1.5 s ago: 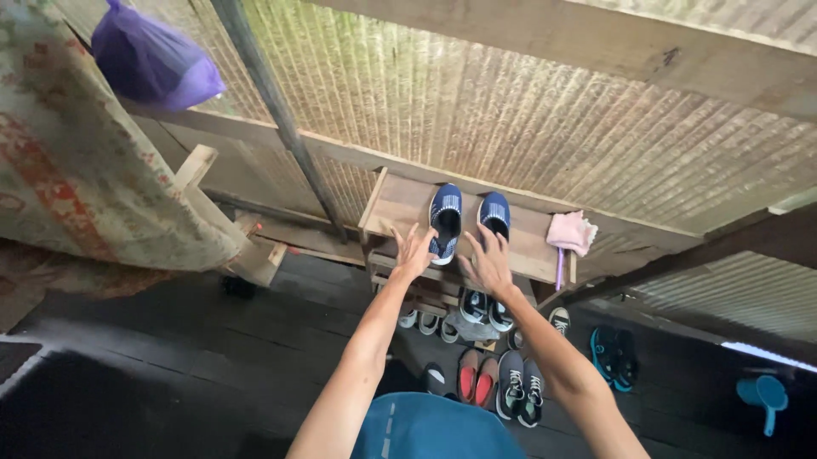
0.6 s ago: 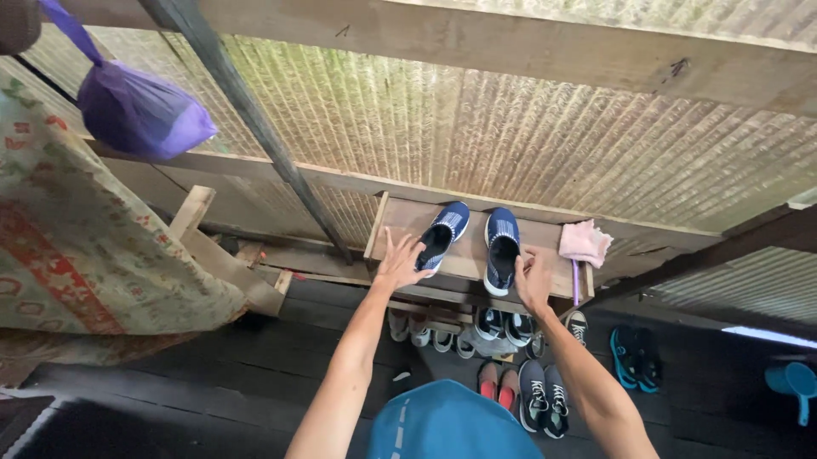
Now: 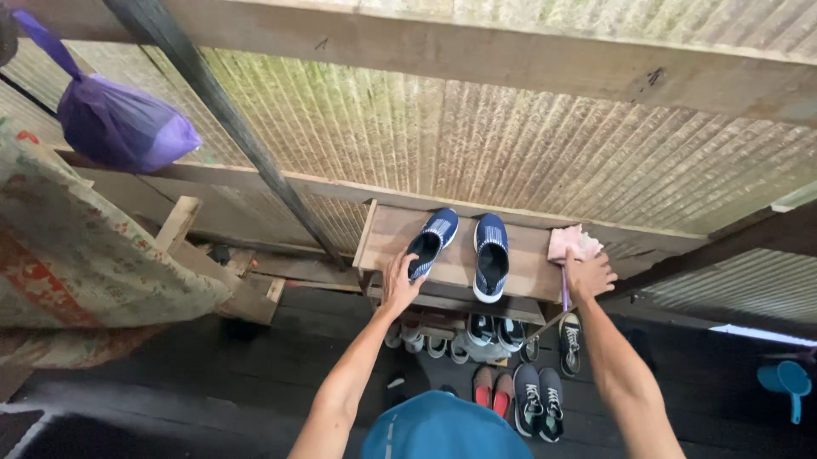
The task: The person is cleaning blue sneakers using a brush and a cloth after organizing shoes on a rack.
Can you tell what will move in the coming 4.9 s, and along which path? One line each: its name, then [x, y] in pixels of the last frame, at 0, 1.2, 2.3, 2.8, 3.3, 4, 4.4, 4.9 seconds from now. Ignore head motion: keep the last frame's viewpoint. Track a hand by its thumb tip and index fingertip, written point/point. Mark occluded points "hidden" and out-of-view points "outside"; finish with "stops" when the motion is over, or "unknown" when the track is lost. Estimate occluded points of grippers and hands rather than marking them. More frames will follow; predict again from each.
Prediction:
blue slip-on sneaker: [431, 244] [443, 250] [431, 255] [432, 255] [432, 252] [442, 253] [430, 260] [432, 254]
pink cloth: [573, 245] [520, 244] [465, 226] [435, 247] [478, 226] [429, 280] [440, 241] [435, 275]
left hand: [425, 277]/[419, 256] [444, 283]/[438, 268] [406, 263]/[404, 263] [405, 259]/[402, 266] stops
right hand: [568, 249]/[601, 254] [524, 246]/[530, 242] [463, 243]/[466, 222] [437, 263]/[436, 239] [472, 231]/[476, 216] [452, 292]/[434, 281] [450, 265]/[439, 236] [439, 281]/[433, 265]

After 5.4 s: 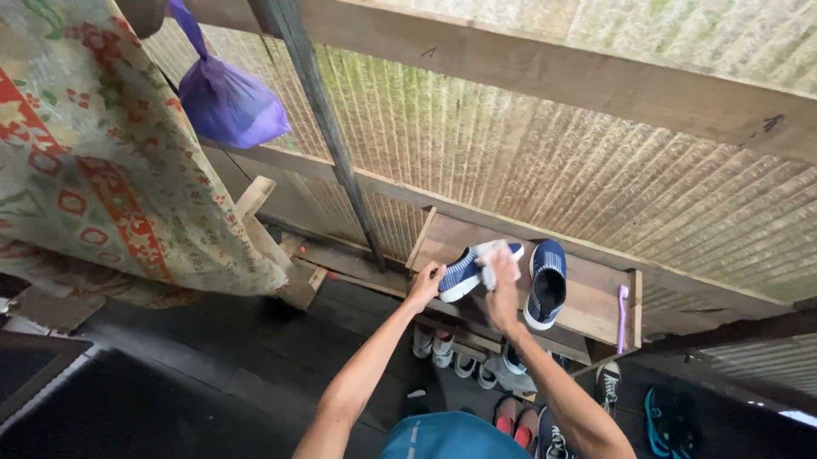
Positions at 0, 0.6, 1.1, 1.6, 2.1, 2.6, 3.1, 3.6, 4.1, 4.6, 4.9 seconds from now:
pink cloth: [492, 259] [521, 249] [475, 263] [496, 268] [470, 284] [517, 247] [459, 277] [514, 243] [450, 285] [518, 246] [465, 291]
right hand: [496, 285]/[494, 250] [518, 268]/[516, 263] [492, 286]/[476, 255] [495, 271]/[493, 256] [482, 301]/[467, 276] [510, 268]/[517, 249] [476, 293]/[455, 265] [519, 261]/[513, 242] [456, 301]/[446, 282] [520, 254]/[516, 242] [477, 312]/[461, 278]

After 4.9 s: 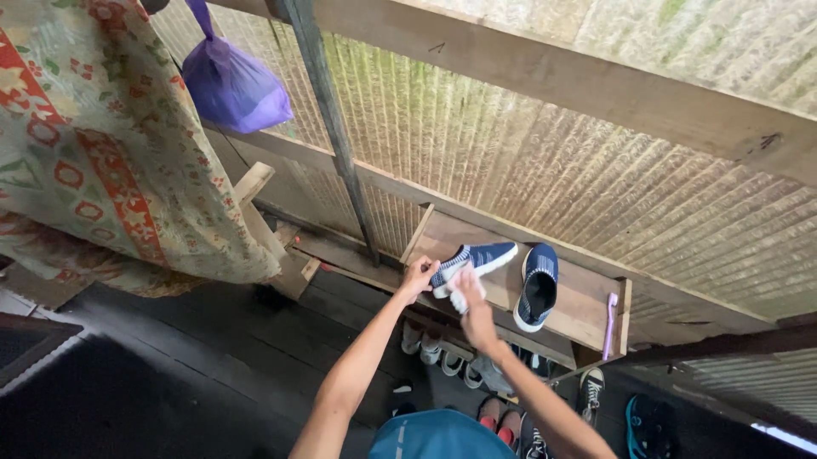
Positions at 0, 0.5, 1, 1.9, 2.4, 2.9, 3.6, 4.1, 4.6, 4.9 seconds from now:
pink cloth: [461, 288] [533, 251] [490, 262] [472, 261] [506, 240] [455, 287] [491, 260] [487, 256] [492, 260] [492, 267]
left hand: [441, 262]/[437, 266] [447, 262]/[443, 263] [448, 263]/[444, 264] [443, 259]/[440, 264] [444, 259]/[441, 262] [447, 264]/[440, 268] [468, 277]/[461, 265] [479, 271]/[469, 256] [485, 260]/[483, 252] [475, 263]/[476, 255]
right hand: [472, 310]/[457, 276] [533, 270]/[539, 248] [484, 285]/[485, 253] [476, 281]/[467, 253] [507, 260]/[508, 243] [473, 299]/[462, 294] [505, 253]/[505, 260] [496, 250]/[491, 251] [496, 260]/[496, 263] [504, 267]/[517, 241]

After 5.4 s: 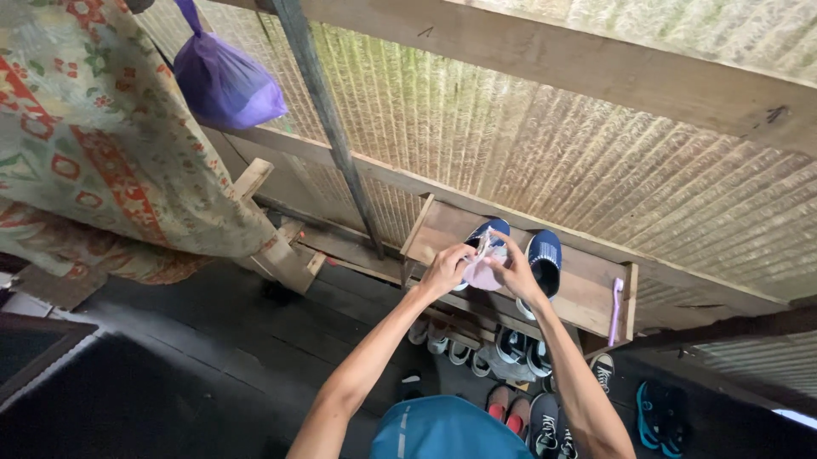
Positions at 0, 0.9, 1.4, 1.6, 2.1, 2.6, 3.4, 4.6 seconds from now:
pink cloth: [485, 265] [489, 269] [484, 263] [480, 259] [482, 252] [478, 264] [416, 257] [423, 228]
left hand: [466, 258]/[474, 257] [476, 267]/[467, 262] [462, 247]/[464, 248] [470, 254]/[461, 243] [466, 257]/[468, 254] [468, 259]/[472, 256] [417, 257]/[408, 256] [425, 241]/[421, 218]
right hand: [484, 261]/[489, 234] [491, 256]/[494, 253] [486, 246]/[496, 240] [487, 243]/[496, 238] [503, 261]/[493, 238] [488, 261]/[487, 250] [465, 279]/[470, 267] [488, 249]/[489, 247]

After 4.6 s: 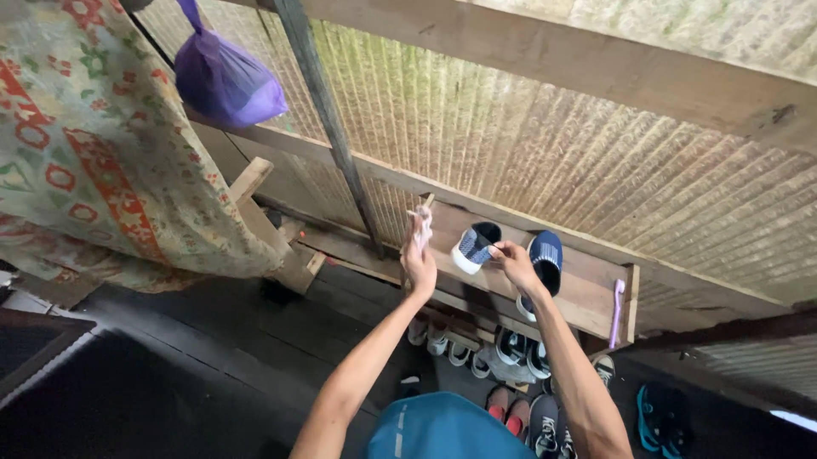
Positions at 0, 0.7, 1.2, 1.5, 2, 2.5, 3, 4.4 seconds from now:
pink cloth: [423, 228] [469, 266] [431, 225] [467, 253] [448, 241] [440, 241] [476, 249] [472, 241]
left hand: [425, 241]/[420, 218] [474, 280]/[487, 273] [433, 236]/[435, 216] [468, 265]/[477, 242] [444, 249]/[452, 233] [440, 253]/[436, 240] [480, 265]/[492, 252] [480, 246]/[490, 237]
right hand: [487, 249]/[488, 248] [489, 246]/[489, 247] [487, 262]/[487, 260] [487, 266]/[489, 263] [487, 279]/[488, 275] [475, 284]/[483, 279] [495, 275]/[495, 276] [502, 280]/[501, 277]

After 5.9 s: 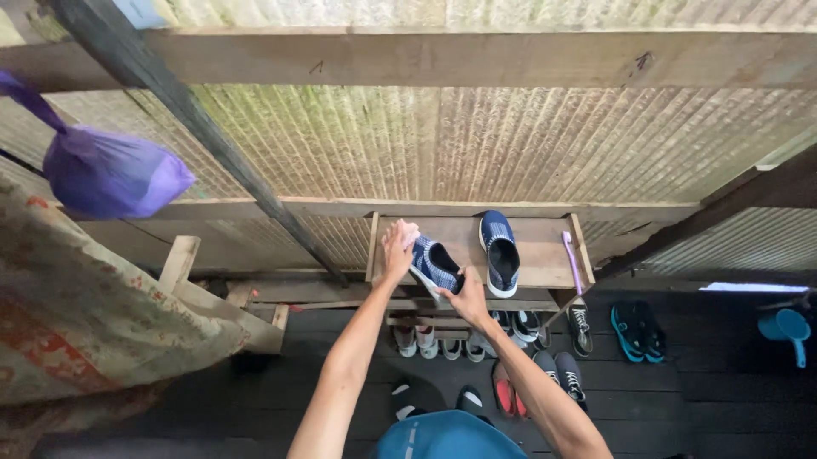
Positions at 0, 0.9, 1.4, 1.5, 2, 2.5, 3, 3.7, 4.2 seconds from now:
blue slip-on sneaker: [431, 263] [424, 254] [423, 254] [424, 254] [424, 254] [424, 249] [424, 252] [424, 250] [427, 246]
pink cloth: [403, 235] [391, 227] [421, 253] [427, 264] [395, 233] [428, 256] [405, 241] [406, 238] [441, 250]
left hand: [414, 243]/[403, 219] [398, 238]/[390, 216] [423, 271]/[421, 246] [420, 282]/[431, 262] [407, 241]/[405, 225] [424, 270]/[431, 249] [412, 253]/[402, 236] [414, 246]/[414, 239] [439, 254]/[445, 248]
right hand: [436, 291]/[458, 276] [441, 286]/[456, 249] [439, 284]/[453, 251] [440, 283]/[453, 252] [439, 283]/[453, 253] [444, 281]/[456, 252] [442, 282]/[455, 253] [440, 279]/[453, 252] [442, 280]/[460, 250]

